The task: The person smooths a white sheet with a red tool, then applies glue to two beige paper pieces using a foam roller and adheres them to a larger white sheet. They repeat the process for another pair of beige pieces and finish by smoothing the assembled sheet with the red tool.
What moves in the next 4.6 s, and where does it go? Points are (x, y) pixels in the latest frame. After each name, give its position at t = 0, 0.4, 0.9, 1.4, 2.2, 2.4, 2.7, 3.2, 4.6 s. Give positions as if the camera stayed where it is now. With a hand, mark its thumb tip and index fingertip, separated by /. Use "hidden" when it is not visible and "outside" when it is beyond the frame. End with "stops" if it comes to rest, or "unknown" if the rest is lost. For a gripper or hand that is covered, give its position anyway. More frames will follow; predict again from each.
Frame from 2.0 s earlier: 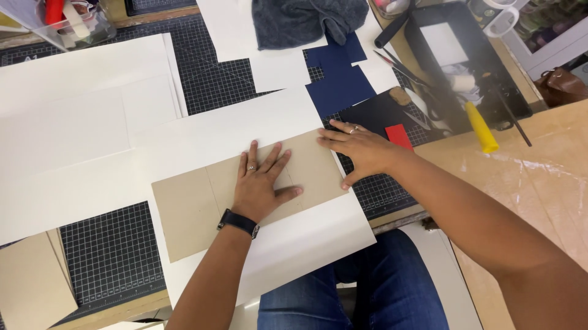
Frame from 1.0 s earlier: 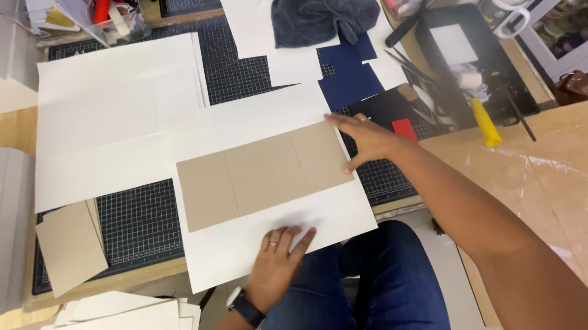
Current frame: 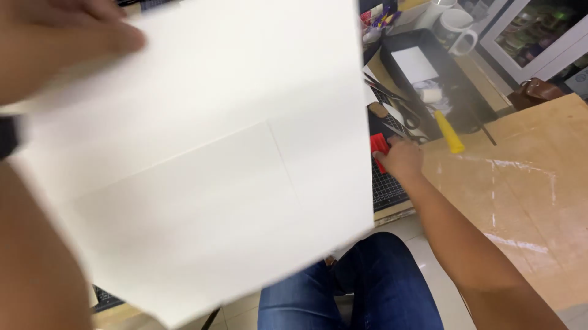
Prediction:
large white sheet with beige panels glued on: (207, 151) (261, 187) (261, 190) (259, 194) (256, 190) (256, 193) (255, 190) (257, 188) (261, 201)
red plastic squeegee: (379, 151) (381, 148) (348, 170) (302, 179) (288, 147) (294, 173) (318, 183) (301, 122) (333, 215)
left hand: (146, 51)/(154, 40) (255, 134)/(260, 124) (272, 166)/(272, 147) (290, 191)/(278, 170) (315, 249)/(299, 215) (315, 250)/(299, 216) (334, 239)/(317, 205) (314, 263)/(325, 224) (340, 264)/(329, 230)
right hand: (376, 153)/(390, 141) (374, 153)/(385, 145) (340, 182)/(346, 163) (307, 179)/(302, 176) (303, 152)/(292, 147) (308, 173)/(296, 172) (328, 188)/(318, 187) (309, 125)/(305, 119) (349, 214)/(333, 210)

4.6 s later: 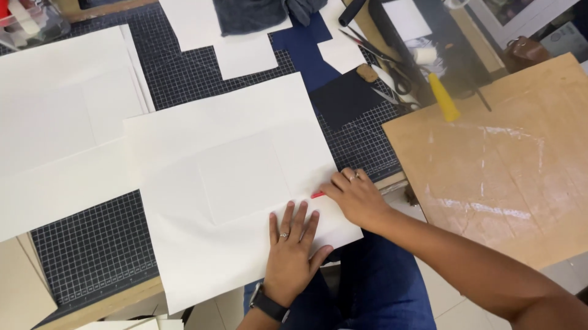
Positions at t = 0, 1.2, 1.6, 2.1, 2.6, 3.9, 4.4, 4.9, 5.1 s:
large white sheet with beige panels glued on: (241, 185) (240, 189) (238, 188) (235, 180) (235, 187) (237, 185) (237, 181) (239, 189) (236, 197)
red plastic squeegee: (322, 193) (303, 110) (344, 160) (327, 135) (326, 132) (288, 119) (263, 124) (297, 120) (316, 123)
left hand: (332, 247)/(318, 213) (338, 232)/(327, 206) (309, 161)/(301, 139) (308, 153)/(293, 130) (297, 155)/(281, 134) (282, 170)/(267, 147) (285, 171)/(268, 145) (260, 177)/(226, 159) (260, 195)/(238, 166)
right hand: (338, 191)/(321, 187) (318, 110)/(307, 102) (339, 157)/(347, 156) (323, 144)/(335, 145) (332, 138)/(327, 135) (295, 123)/(292, 120) (270, 128)/(263, 121) (291, 126)/(291, 109) (310, 136)/(310, 119)

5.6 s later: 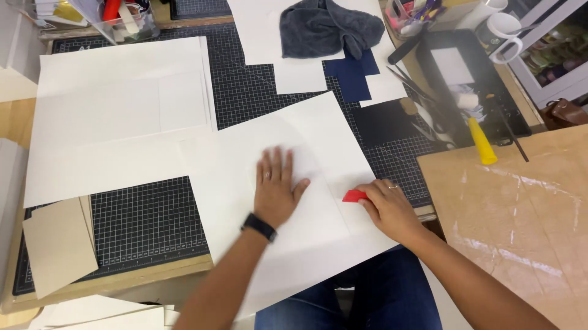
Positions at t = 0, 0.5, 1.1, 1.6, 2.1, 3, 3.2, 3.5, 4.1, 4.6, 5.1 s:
large white sheet with beige panels glued on: (287, 202) (290, 208) (287, 204) (287, 205) (287, 205) (289, 213) (290, 209) (291, 209) (292, 211) (292, 209) (292, 206)
red plastic squeegee: (356, 195) (314, 155) (282, 166) (266, 176) (293, 151) (280, 165) (277, 172) (269, 176) (319, 196) (332, 141) (330, 162)
left hand: (307, 187)/(293, 159) (311, 203)/(299, 174) (310, 219)/(298, 192) (295, 220)/(292, 198) (296, 213)/(292, 193) (296, 216)/(296, 195) (296, 217)/(295, 193) (296, 217)/(295, 195) (306, 203)/(308, 191) (307, 175)/(307, 160) (315, 162)/(308, 141)
right hand: (361, 203)/(357, 191) (321, 160)/(318, 158) (299, 166)/(281, 160) (283, 177)/(266, 168) (298, 155)/(294, 148) (296, 171)/(285, 163) (292, 176)/(278, 169) (284, 177)/(271, 170) (329, 193)/(324, 191) (326, 139)/(337, 141) (326, 160)/(338, 166)

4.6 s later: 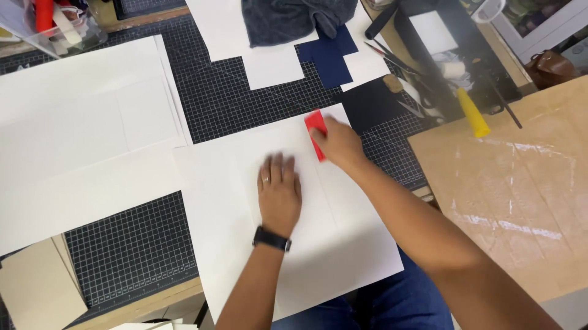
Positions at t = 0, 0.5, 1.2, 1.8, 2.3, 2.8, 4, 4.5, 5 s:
large white sheet with beige panels glued on: (285, 215) (284, 212) (281, 209) (282, 210) (283, 207) (287, 210) (257, 209) (255, 206) (254, 204)
red plastic squeegee: (317, 134) (318, 158) (314, 192) (287, 115) (228, 128) (293, 138) (341, 208) (312, 141) (274, 150)
left hand: (296, 177)/(292, 160) (302, 161)/(291, 139) (289, 163)/(275, 141) (288, 169)/(272, 148) (291, 169)/(274, 150) (249, 328)/(259, 318) (305, 182)/(287, 158) (302, 198)/(284, 172) (298, 198)/(280, 172)
right hand: (311, 134)/(322, 133) (314, 156)/(327, 160) (325, 189)/(314, 185) (291, 119)/(286, 110) (235, 133)/(228, 121) (295, 140)/(297, 136) (349, 208)/(342, 202) (318, 140)/(312, 133) (282, 154)/(274, 145)

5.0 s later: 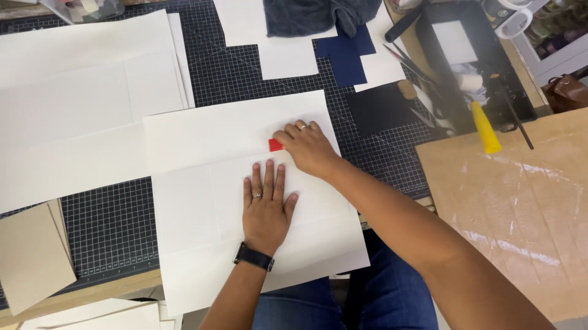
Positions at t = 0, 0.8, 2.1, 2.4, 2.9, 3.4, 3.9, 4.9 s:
large white sheet with beige panels glued on: (253, 195) (262, 198) (271, 190) (271, 192) (271, 188) (270, 192) (272, 192) (277, 186)
red plastic squeegee: (278, 144) (323, 125) (315, 159) (308, 159) (314, 175) (309, 179) (318, 203) (360, 194)
left hand: (297, 195)/(282, 167) (301, 189)/(290, 162) (302, 182)/(293, 156) (302, 183)/(293, 157) (294, 184)/(289, 159) (295, 185)/(289, 160) (296, 184)/(289, 159) (305, 176)/(296, 151)
right hand: (286, 149)/(279, 139) (330, 127)/(325, 121) (322, 160)/(315, 158) (317, 160)/(310, 156) (322, 178)/(314, 174) (319, 184)/(311, 180) (329, 203)/(320, 198) (370, 193)/(358, 189)

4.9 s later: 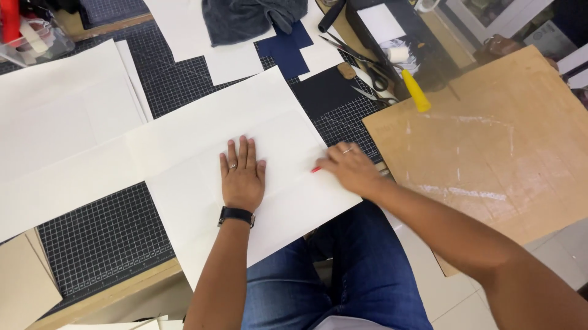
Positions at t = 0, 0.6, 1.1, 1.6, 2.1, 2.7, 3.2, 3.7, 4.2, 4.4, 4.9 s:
red plastic squeegee: (319, 169) (285, 110) (304, 148) (303, 161) (279, 144) (263, 119) (245, 127) (279, 162) (292, 184) (275, 148) (281, 160)
left hand: (263, 161)/(252, 141) (288, 171)/(274, 150) (288, 174)/(276, 153) (270, 178)/(258, 155) (269, 178)/(258, 157) stops
right hand: (327, 166)/(317, 165) (294, 108)/(288, 105) (310, 145)/(306, 144) (309, 159)/(303, 157) (288, 140)/(281, 139) (276, 126)/(267, 122) (252, 147)/(253, 128) (284, 157)/(282, 154) (298, 177)/(294, 177) (285, 151)/(279, 150) (291, 163)/(287, 161)

